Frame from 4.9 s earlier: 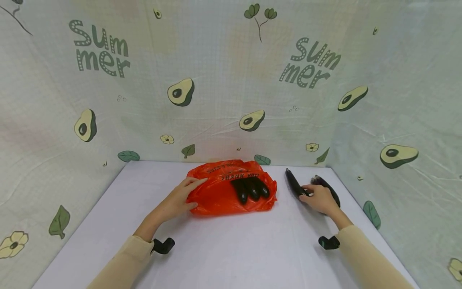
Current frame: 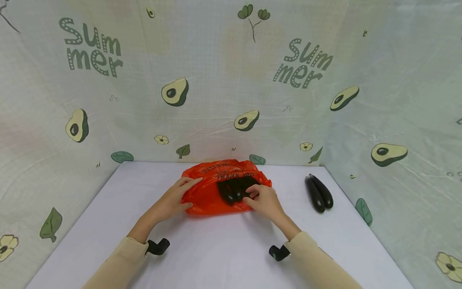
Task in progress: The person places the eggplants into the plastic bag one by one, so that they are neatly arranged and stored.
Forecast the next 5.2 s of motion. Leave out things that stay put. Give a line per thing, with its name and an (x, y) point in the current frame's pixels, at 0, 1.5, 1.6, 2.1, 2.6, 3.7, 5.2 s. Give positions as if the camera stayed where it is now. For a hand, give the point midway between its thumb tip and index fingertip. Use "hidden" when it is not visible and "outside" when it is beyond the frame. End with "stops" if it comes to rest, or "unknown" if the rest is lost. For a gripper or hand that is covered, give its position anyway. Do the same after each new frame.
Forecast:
dark purple eggplant: (315, 195) (312, 194) (312, 194) (310, 194) (307, 194) (302, 192) (247, 198)
right hand: (247, 198) (318, 198) (318, 198) (317, 199) (315, 200) (309, 200) (253, 205)

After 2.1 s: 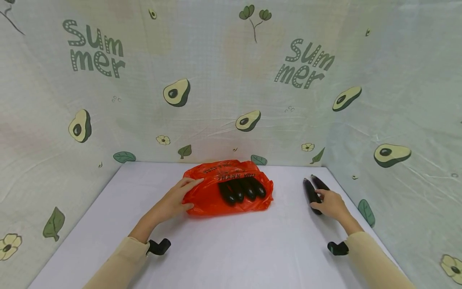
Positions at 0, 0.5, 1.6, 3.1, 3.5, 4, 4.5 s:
dark purple eggplant: (312, 195) (309, 195) (303, 192) (248, 198) (237, 197) (226, 196) (220, 196)
right hand: (319, 200) (317, 201) (311, 200) (254, 205) (239, 202) (228, 202) (223, 203)

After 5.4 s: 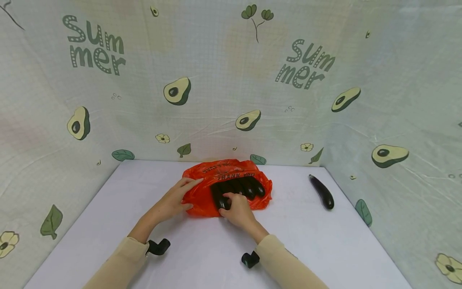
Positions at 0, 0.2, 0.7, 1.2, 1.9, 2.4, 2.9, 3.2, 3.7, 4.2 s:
right hand: (221, 205) (221, 204) (219, 201) (219, 200) (228, 200) (284, 187) (330, 189) (336, 196) (333, 198) (330, 200)

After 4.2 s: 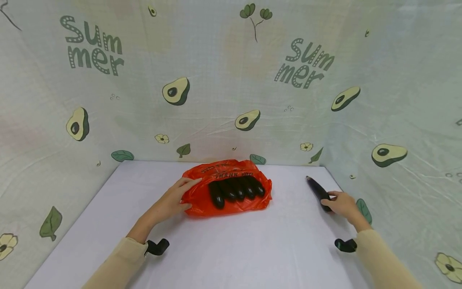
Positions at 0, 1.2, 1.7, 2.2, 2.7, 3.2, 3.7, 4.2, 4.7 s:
dark purple eggplant: (320, 193) (293, 199) (277, 204) (258, 202) (235, 197) (219, 196) (211, 198) (209, 201) (207, 200)
right hand: (330, 200) (302, 208) (285, 212) (265, 211) (240, 204) (223, 202) (213, 203) (212, 208) (209, 207)

